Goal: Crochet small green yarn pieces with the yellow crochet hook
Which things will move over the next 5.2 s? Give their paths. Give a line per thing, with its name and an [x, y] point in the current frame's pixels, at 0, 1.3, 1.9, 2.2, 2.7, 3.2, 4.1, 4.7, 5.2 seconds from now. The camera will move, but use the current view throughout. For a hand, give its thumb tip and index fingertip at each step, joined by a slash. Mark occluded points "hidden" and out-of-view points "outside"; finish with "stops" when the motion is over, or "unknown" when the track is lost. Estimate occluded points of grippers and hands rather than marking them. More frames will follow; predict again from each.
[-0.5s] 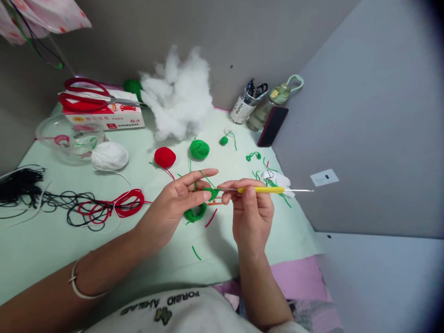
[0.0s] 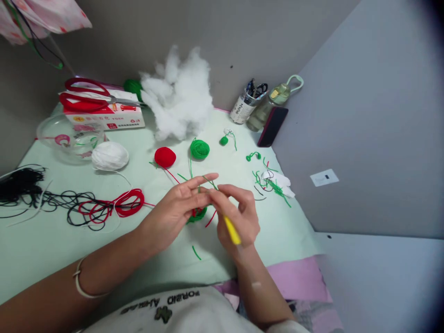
yellow crochet hook: [232, 231] [260, 206] [252, 226] [271, 211] [242, 221] [259, 189] [249, 208] [257, 197] [262, 195]
right hand: [218, 203]/[210, 195] [235, 199]/[224, 193] [221, 207]/[210, 198] [240, 198]/[227, 192] [225, 200]/[216, 193] [244, 186]/[233, 188] [220, 197]/[213, 189] [232, 190]/[223, 188] [241, 190]/[230, 189]

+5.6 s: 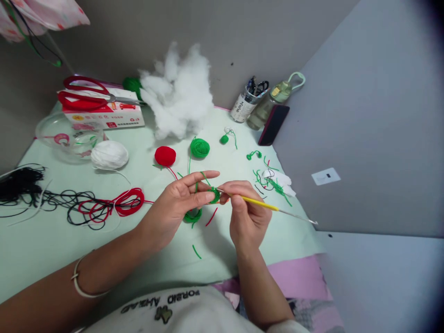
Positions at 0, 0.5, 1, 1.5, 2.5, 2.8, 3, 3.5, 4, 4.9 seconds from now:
yellow crochet hook: [259, 203] [269, 203] [260, 189] [254, 222] [262, 194] [264, 188] [258, 190] [263, 190] [266, 209] [263, 194]
right hand: [233, 193]/[222, 192] [242, 194]/[233, 189] [245, 185]/[235, 187] [222, 203]/[211, 196] [238, 188]/[226, 188] [244, 184]/[232, 185] [238, 186]/[225, 185] [242, 188]/[229, 191] [234, 201]/[223, 197] [242, 190]/[229, 189]

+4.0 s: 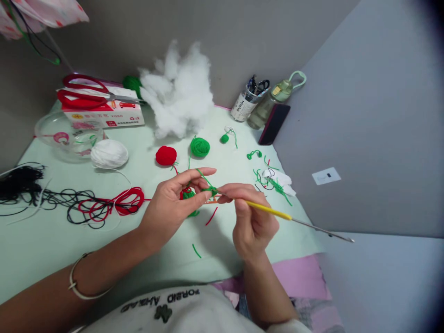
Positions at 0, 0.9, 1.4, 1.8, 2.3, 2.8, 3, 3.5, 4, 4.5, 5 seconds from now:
yellow crochet hook: [266, 209] [263, 194] [267, 194] [268, 200] [245, 241] [257, 214] [262, 208] [267, 200] [257, 222] [250, 226] [263, 214]
right hand: [235, 200]/[223, 197] [242, 189]/[230, 189] [246, 189]/[233, 189] [241, 192]/[228, 192] [217, 207]/[207, 199] [231, 199]/[223, 193] [233, 196]/[225, 192] [241, 192]/[229, 191] [225, 204]/[216, 197] [221, 203]/[213, 198] [235, 199]/[227, 193]

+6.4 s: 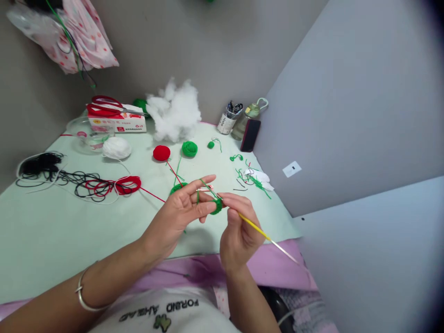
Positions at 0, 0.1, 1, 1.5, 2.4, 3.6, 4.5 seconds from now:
yellow crochet hook: [253, 225] [263, 224] [259, 243] [258, 216] [248, 211] [247, 211] [255, 219]
small green crochet piece: [216, 205] [219, 209] [211, 211] [218, 210] [215, 216] [218, 212] [206, 211]
left hand: [221, 203]/[217, 176] [224, 209]/[219, 178] [218, 213]/[214, 184] [222, 206]/[224, 189] [226, 215]/[224, 191] [222, 206]/[221, 189] [212, 211]/[217, 195]
right hand: [229, 207]/[222, 201] [239, 210]/[231, 208] [226, 221]/[217, 217] [239, 209]/[229, 207] [235, 207]/[226, 208] [233, 204]/[226, 205] [233, 213]/[223, 213]

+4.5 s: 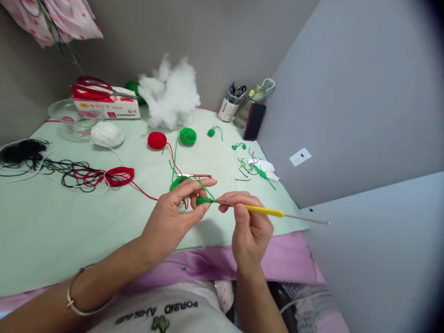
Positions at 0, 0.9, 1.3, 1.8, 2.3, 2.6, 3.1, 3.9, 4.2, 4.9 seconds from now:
yellow crochet hook: [264, 210] [237, 228] [250, 205] [260, 208] [228, 240] [249, 208] [254, 205] [233, 237] [251, 209] [253, 200]
small green crochet piece: [204, 201] [207, 198] [214, 202] [206, 202] [209, 210] [213, 203] [212, 204] [208, 208] [212, 203] [213, 205]
left hand: [211, 201]/[217, 183] [219, 197]/[218, 178] [218, 196]/[222, 181] [209, 200]/[215, 183] [215, 198]/[217, 183] [217, 200]/[219, 183] [214, 197]/[219, 183] [213, 198]/[216, 183] [217, 201]/[221, 183] [215, 203]/[223, 187]
right hand: [236, 202]/[224, 203] [218, 206]/[210, 197] [231, 197]/[221, 196] [236, 203]/[222, 200] [217, 211]/[209, 202] [229, 198]/[219, 198] [236, 197]/[225, 197] [218, 211]/[209, 202] [230, 200]/[219, 199] [234, 195]/[223, 196]

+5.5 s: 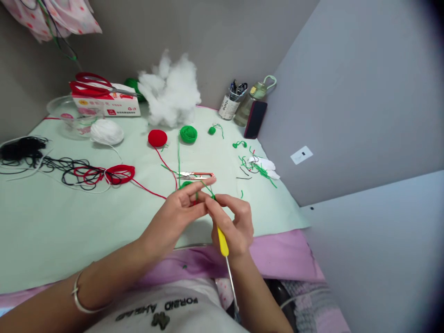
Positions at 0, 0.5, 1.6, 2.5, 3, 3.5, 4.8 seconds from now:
yellow crochet hook: [223, 242] [245, 215] [248, 189] [290, 187] [262, 192] [254, 201] [219, 236]
small green crochet piece: [212, 200] [210, 198] [225, 202] [268, 199] [231, 203] [215, 198] [204, 194]
loose coil of green yarn: [186, 188] [186, 188] [186, 188] [128, 163] [87, 147] stops
right hand: [215, 211]/[205, 203] [220, 203]/[211, 195] [246, 186]/[238, 190] [287, 182]/[272, 186] [252, 188]/[240, 192] [233, 192]/[223, 190] [213, 206]/[203, 197]

